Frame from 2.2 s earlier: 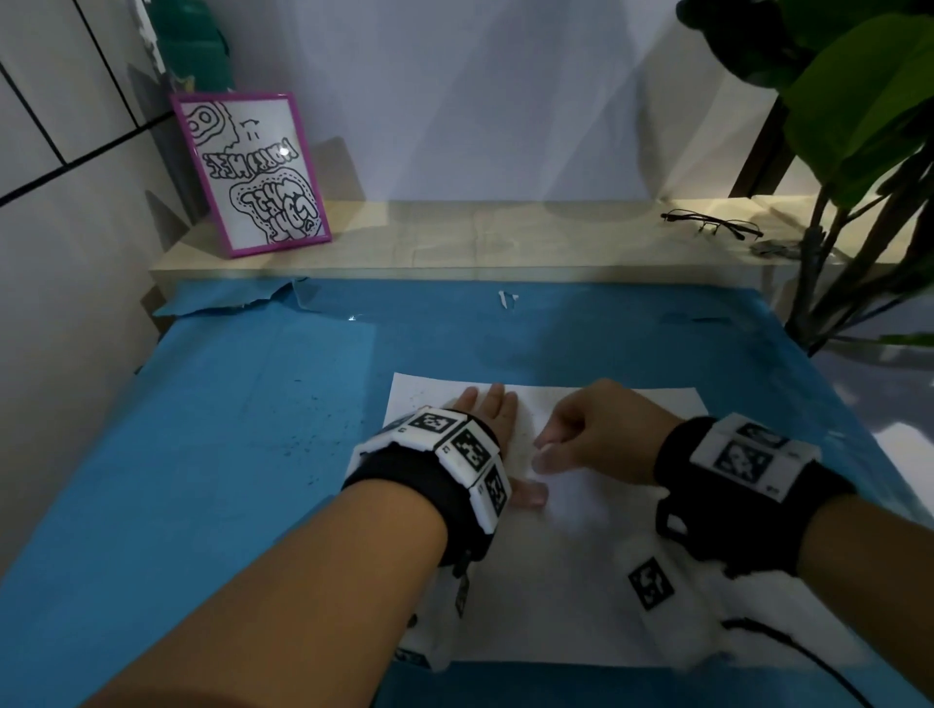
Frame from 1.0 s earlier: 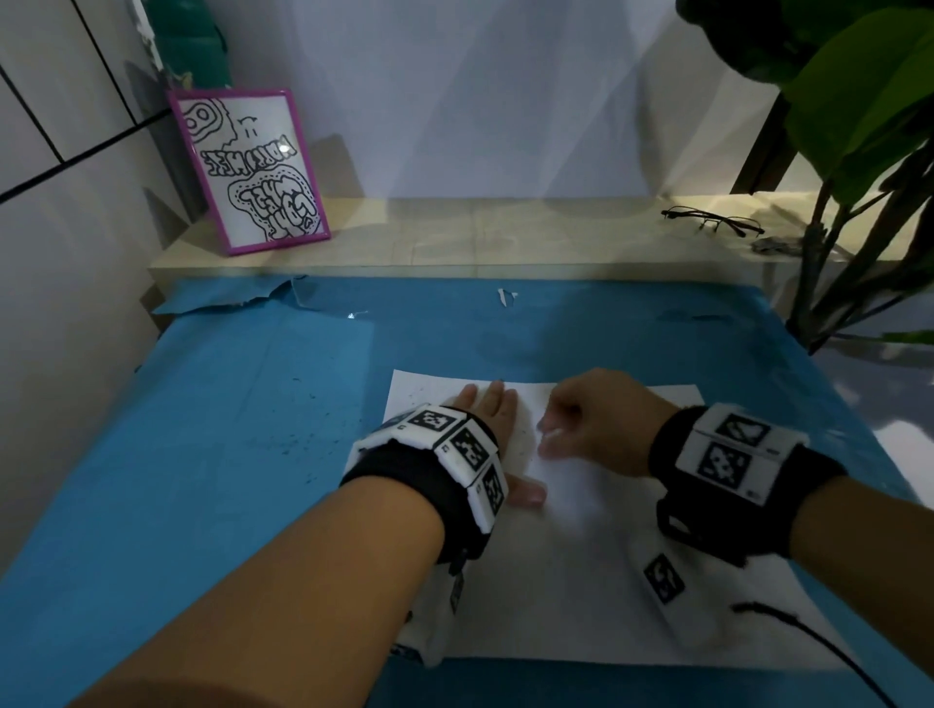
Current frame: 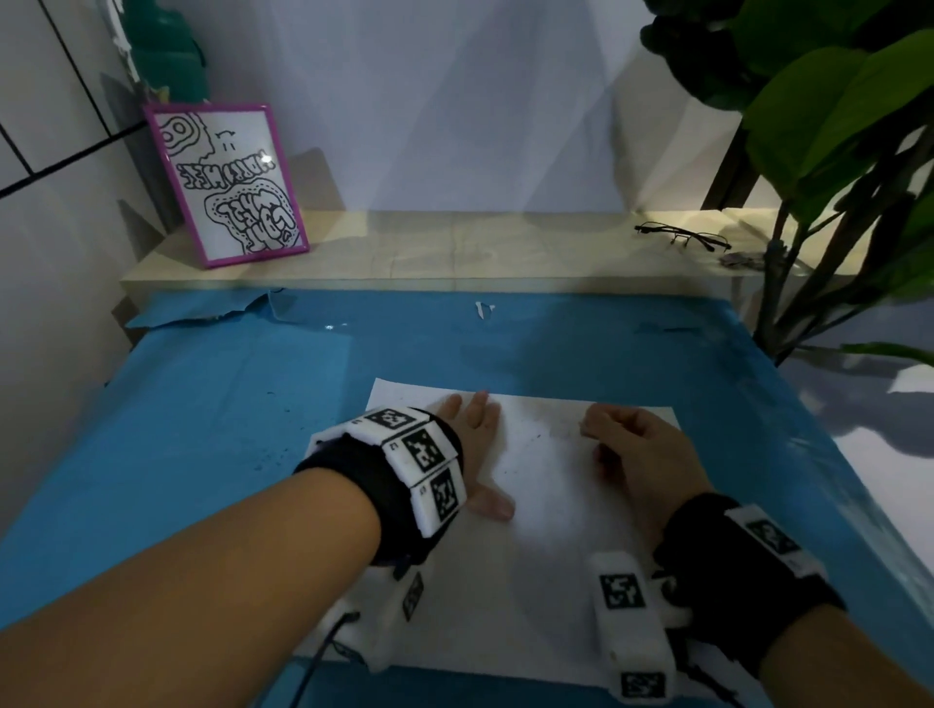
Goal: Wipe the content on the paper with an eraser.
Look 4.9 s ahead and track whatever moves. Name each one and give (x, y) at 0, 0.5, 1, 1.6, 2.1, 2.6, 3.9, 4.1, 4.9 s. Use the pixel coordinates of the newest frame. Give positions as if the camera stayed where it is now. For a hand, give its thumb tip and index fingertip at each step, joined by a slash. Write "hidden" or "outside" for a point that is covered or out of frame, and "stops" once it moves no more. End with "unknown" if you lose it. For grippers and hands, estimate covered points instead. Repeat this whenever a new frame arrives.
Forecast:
small white eraser: hidden hidden hidden (523, 453) (504, 482) (494, 508) (508, 509) (503, 484) (538, 489)
left hand: (510, 509)/(500, 397) (530, 455)/(502, 375) (560, 523)/(565, 441) (493, 561)/(495, 419) (493, 561)/(497, 421) (494, 560)/(497, 422) (498, 561)/(497, 419) (492, 555)/(495, 420) (499, 560)/(496, 419)
right hand: (585, 413)/(585, 422) (589, 421)/(595, 415) (590, 419)/(589, 412) (517, 458)/(526, 451) (494, 491)/(504, 480) (486, 518)/(492, 508) (507, 510)/(522, 505) (499, 493)/(506, 492) (535, 490)/(540, 478)

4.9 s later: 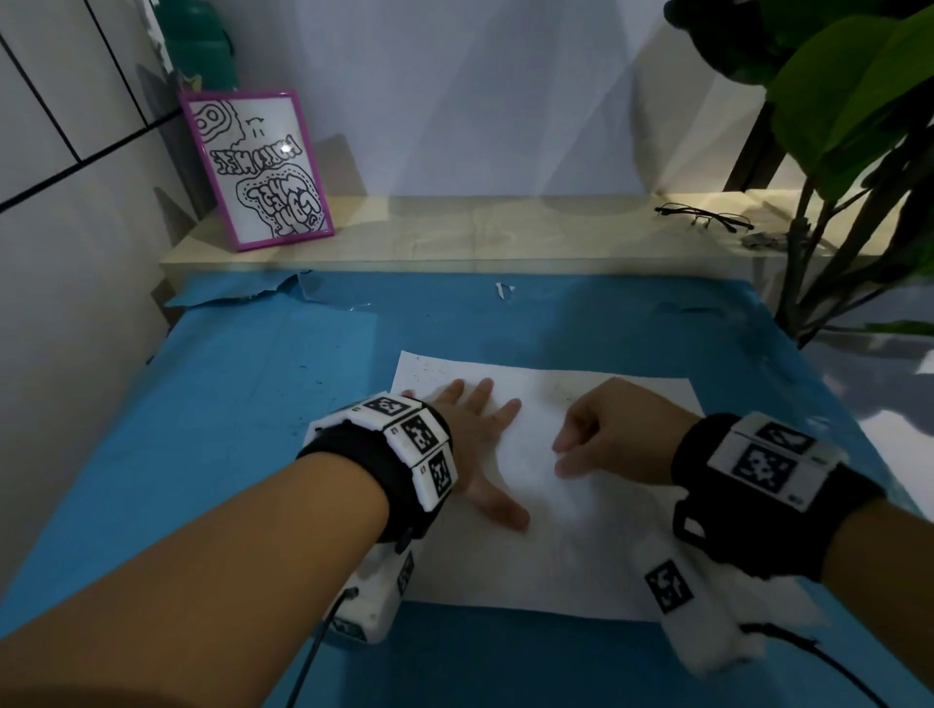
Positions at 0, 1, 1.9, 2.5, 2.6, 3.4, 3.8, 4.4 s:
small white eraser: (559, 457) hidden hidden hidden hidden hidden (575, 395) hidden
left hand: (522, 521)/(518, 393) (529, 415)/(501, 354) (570, 462)/(522, 370) (572, 463)/(523, 370) (572, 463)/(523, 370) (574, 464)/(548, 379) stops
right hand: (556, 458)/(561, 447) (625, 383)/(623, 378) (561, 368)/(564, 367) (568, 376)/(572, 374) (560, 380)/(561, 375) (564, 387)/(573, 386) (568, 395)/(576, 396) (589, 384)/(604, 385)

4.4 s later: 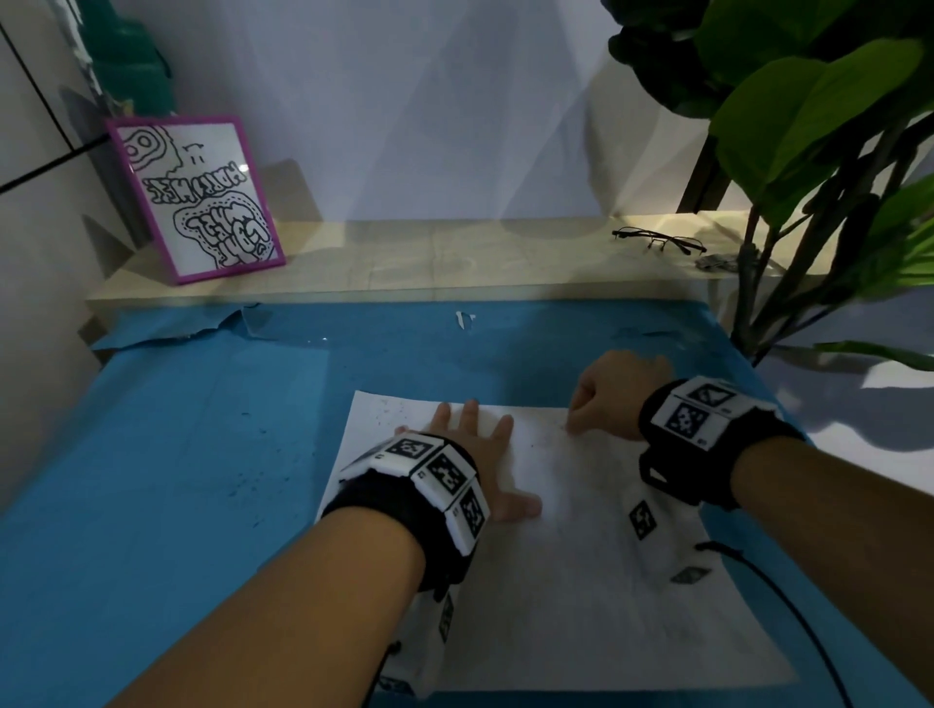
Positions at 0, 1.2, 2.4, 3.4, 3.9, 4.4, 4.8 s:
small white eraser: hidden (529, 433) (618, 393) (524, 447) (535, 441) (549, 437) (563, 451)
left hand: (539, 508)/(509, 414) (540, 504)/(510, 411) (582, 490)/(592, 443) (538, 538)/(518, 413) (541, 538)/(522, 411) (542, 541)/(528, 417) (544, 541)/(530, 415)
right hand: (551, 420)/(567, 420) (527, 429)/(542, 427) (617, 391)/(625, 402) (525, 455)/(530, 448) (530, 453)/(529, 443) (544, 446)/(546, 439) (556, 460)/(556, 452)

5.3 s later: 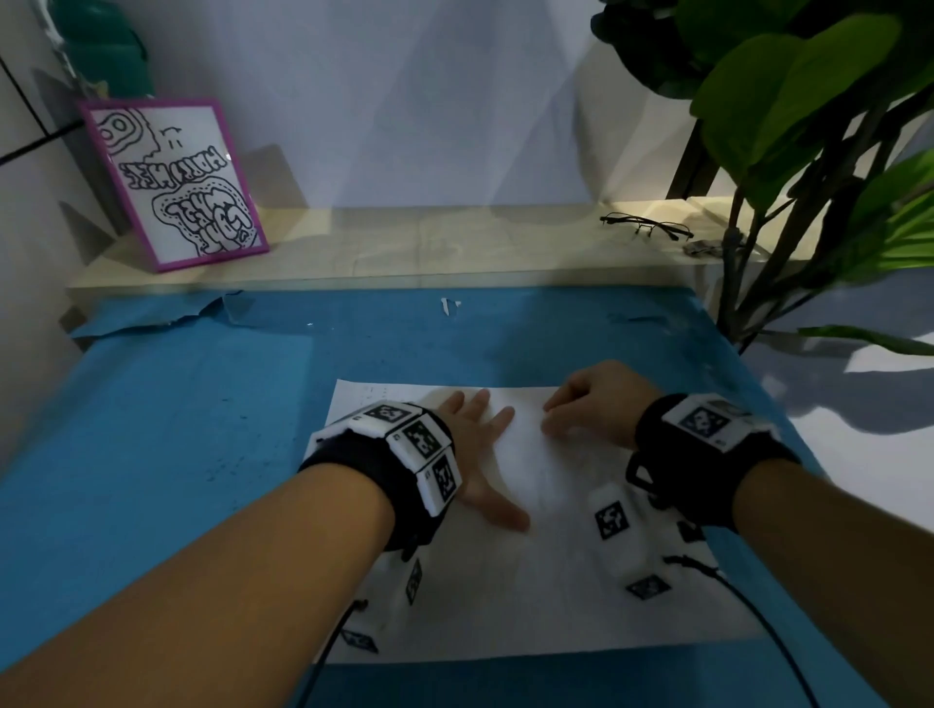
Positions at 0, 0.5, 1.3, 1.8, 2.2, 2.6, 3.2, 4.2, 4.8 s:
small white eraser: (546, 415) (529, 412) (523, 436) (598, 408) hidden hidden hidden (530, 491) (545, 465)
left hand: (524, 521)/(514, 400) (526, 521)/(513, 399) (523, 520)/(511, 399) (539, 525)/(530, 416) (506, 442)/(480, 385) (476, 418)/(451, 366) (531, 501)/(487, 391) (517, 556)/(524, 411) (521, 551)/(524, 409)
right hand: (537, 427)/(539, 421) (521, 424)/(520, 415) (522, 437)/(524, 430) (605, 401)/(606, 411) (594, 411)/(598, 409) (588, 418)/(589, 417) (545, 391)/(543, 386) (524, 493)/(529, 487) (536, 475)/(542, 469)

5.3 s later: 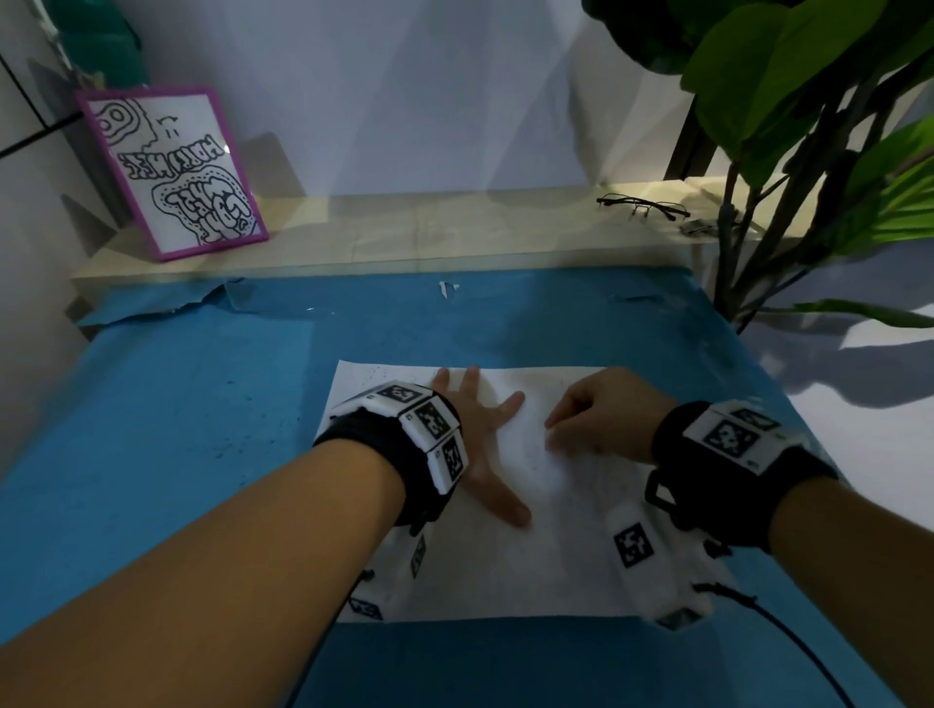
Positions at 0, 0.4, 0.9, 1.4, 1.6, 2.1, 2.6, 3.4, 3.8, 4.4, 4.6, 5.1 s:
small white eraser: (549, 432) (545, 462) (515, 466) (541, 413) (597, 405) (577, 413) (557, 422) (487, 447) (456, 497) (501, 484) (474, 516) (494, 469)
white sheet of paper: (504, 479) (502, 479) (503, 477) (500, 475) (496, 475) (493, 471) (490, 473) (487, 471) stops
left hand: (521, 520)/(523, 386) (521, 521)/(521, 386) (523, 523)/(521, 383) (522, 521)/(520, 387) (537, 515)/(546, 406) (569, 493)/(572, 430) (463, 523)/(475, 402) (461, 564)/(473, 420) (463, 555)/(474, 416) (466, 563)/(473, 417) stops
right hand: (541, 442)/(544, 436) (539, 462)/(543, 455) (514, 468)/(519, 460) (536, 418)/(543, 417) (601, 400)/(597, 405) (589, 412)/(586, 401) (553, 427)/(556, 421) (470, 460)/(484, 453) (452, 506)/(469, 502) (484, 497)/(507, 494) (465, 523)/(485, 517) (480, 477)/(500, 472)

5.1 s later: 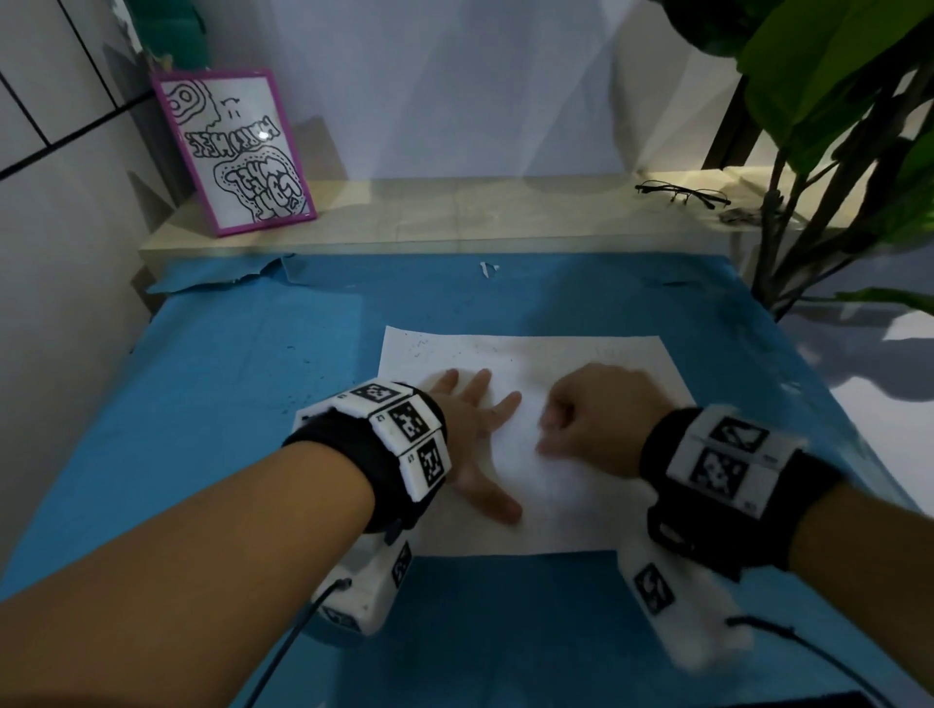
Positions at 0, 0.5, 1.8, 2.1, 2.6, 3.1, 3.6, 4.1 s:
small white eraser: (541, 434) (533, 415) (623, 398) (601, 419) (520, 433) (524, 401) (555, 410) (536, 433)
left hand: (515, 518)/(519, 386) (514, 517)/(519, 387) (535, 429)/(528, 364) (547, 521)/(541, 389) (508, 516)/(522, 388) stops
right hand: (528, 441)/(548, 436) (517, 421)/(533, 417) (619, 402)/(622, 402) (599, 420)/(600, 421) (515, 442)/(526, 434) (515, 420)/(524, 418) (548, 421)/(558, 422) (540, 444)/(546, 437)

